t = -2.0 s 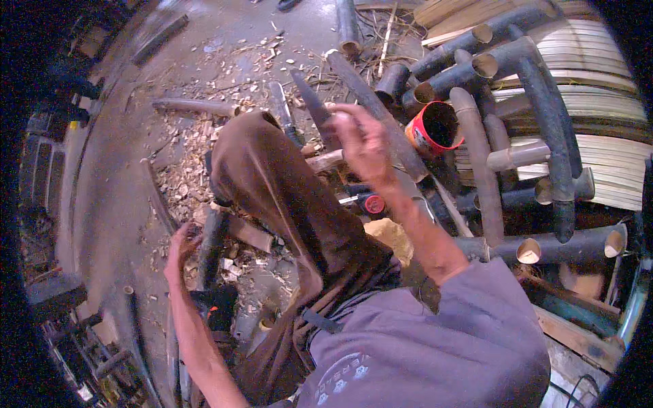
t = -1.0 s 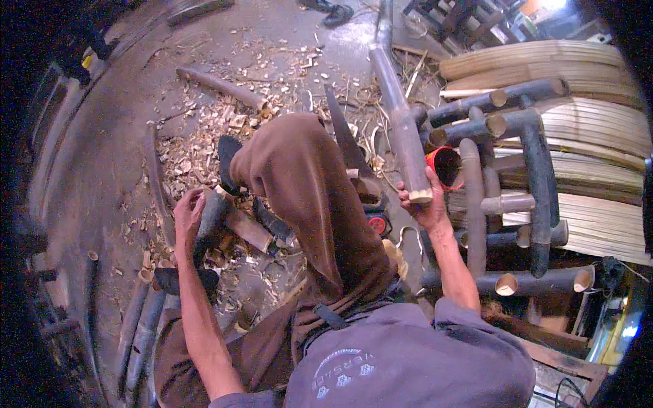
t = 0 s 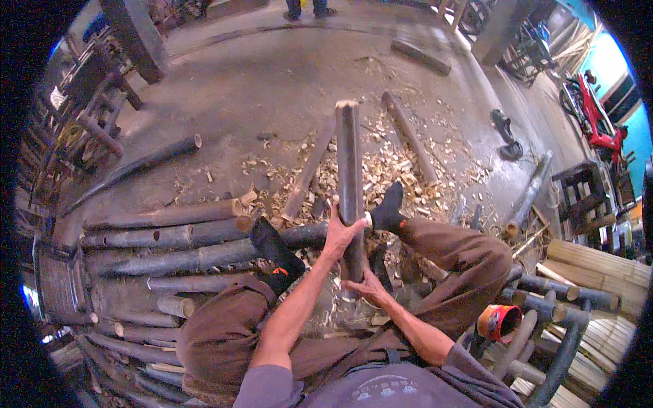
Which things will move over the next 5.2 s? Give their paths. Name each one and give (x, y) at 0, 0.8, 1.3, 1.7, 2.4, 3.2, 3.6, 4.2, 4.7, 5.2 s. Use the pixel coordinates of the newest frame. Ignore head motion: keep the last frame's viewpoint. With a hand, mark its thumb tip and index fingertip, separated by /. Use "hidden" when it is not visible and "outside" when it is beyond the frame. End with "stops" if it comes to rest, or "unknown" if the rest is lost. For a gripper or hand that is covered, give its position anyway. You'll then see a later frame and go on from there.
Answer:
brown bamboo tube: (350, 189) (303, 144) (320, 153) (315, 150) (325, 153) (345, 150) (349, 159) stops
chisel with black wrapped handle: (380, 265) (380, 265) (371, 259) (372, 259) (347, 261) (377, 286) (402, 240) (307, 166) (378, 188) (392, 225)
curved wooden club mallet: hidden hidden hidden hidden hidden hidden hidden hidden (487, 232) (542, 224)
left hand: (365, 218)/(348, 205) (316, 161)/(312, 164) (329, 177)/(330, 181) (329, 182)/(329, 183) (332, 184)/(333, 188) (349, 185)/(329, 173) (422, 228)/(425, 214) (321, 165)/(312, 165) (394, 195)/(376, 179) (398, 236)/(390, 223)
right hand: (345, 280)/(352, 264) (366, 278)/(378, 260) (364, 267)/(375, 256) (366, 257)/(371, 254) (347, 256)/(349, 259) (372, 298)/(383, 271) (409, 240)/(410, 229) (466, 268)/(469, 269) (497, 278)/(491, 279) (523, 262)/(513, 260)

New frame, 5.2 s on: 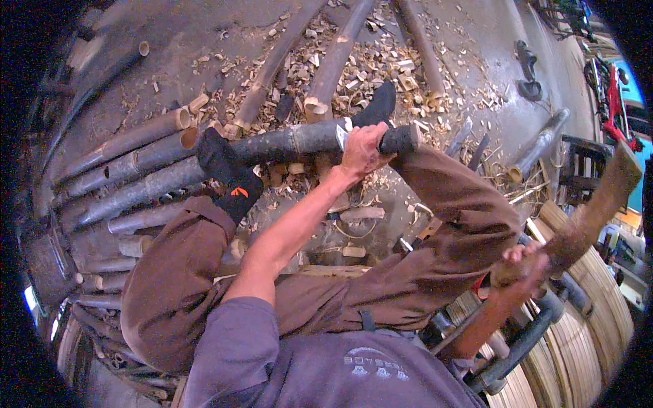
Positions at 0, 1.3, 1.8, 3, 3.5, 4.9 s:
chisel with black wrapped handle: (388, 141) (382, 133) (381, 135) (258, 148) (258, 145) (260, 153)
curved wooden club mallet: (580, 226) (576, 210) (474, 203) (344, 71) (339, 77) (226, 157)
left hand: (393, 156)/(386, 138) (393, 143)/(380, 129) (388, 147)/(378, 130) (280, 143)/(268, 137) (280, 140)/(268, 136) (299, 139)/(277, 129)
right hand: (543, 259)/(532, 248) (504, 199)/(506, 194) (447, 185)/(465, 183) (353, 158)/(401, 99) (353, 161)/(397, 104) (245, 162)/(213, 118)

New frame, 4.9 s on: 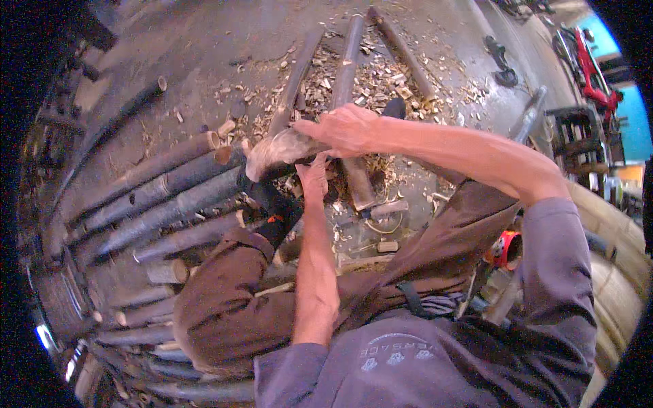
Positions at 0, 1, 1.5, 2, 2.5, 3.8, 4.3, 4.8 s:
chisel with black wrapped handle: (291, 166) (418, 145) (395, 140) (387, 138) (385, 141) (296, 147) (297, 149) (307, 163)
curved wooden club mallet: (286, 146) (483, 104) (482, 131) (425, 136) (479, 129) (383, 82) (286, 108) (241, 86)
left hand: (326, 149)/(302, 146) (428, 153)/(419, 132) (399, 152)/(393, 133) (394, 152)/(386, 130) (389, 149)/(383, 135) (315, 144)/(306, 140) (322, 142)/(305, 133) (318, 147)/(295, 150)
right hand: (301, 149)/(274, 114) (476, 145)/(495, 128) (468, 171)/(486, 159) (417, 171)/(441, 153) (450, 162)/(466, 153) (388, 135)/(414, 94) (320, 128)/(311, 86) (298, 127)/(290, 82)

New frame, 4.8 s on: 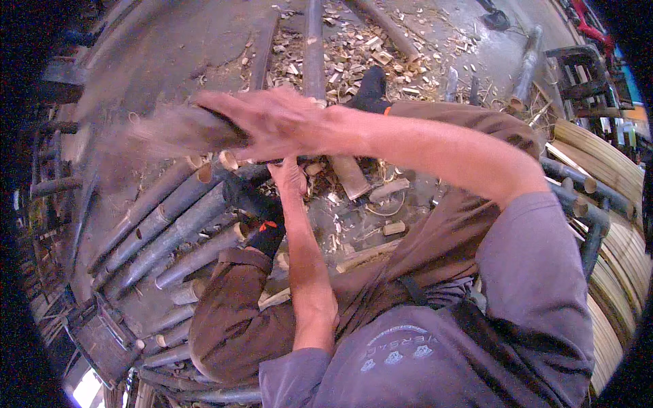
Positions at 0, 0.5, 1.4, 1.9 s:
chisel with black wrapped handle: (290, 161) (379, 103) (363, 104) (369, 106)
curved wooden club mallet: (173, 133) (445, 46) (410, 85) (444, 101)
left hand: (296, 143)/(276, 149) (397, 105)/(376, 99) (376, 110)/(360, 99) (373, 115)/(357, 103)
right hand: (249, 149)/(222, 105) (432, 108)/(462, 74) (422, 114)/(442, 100) (412, 125)/(429, 109)

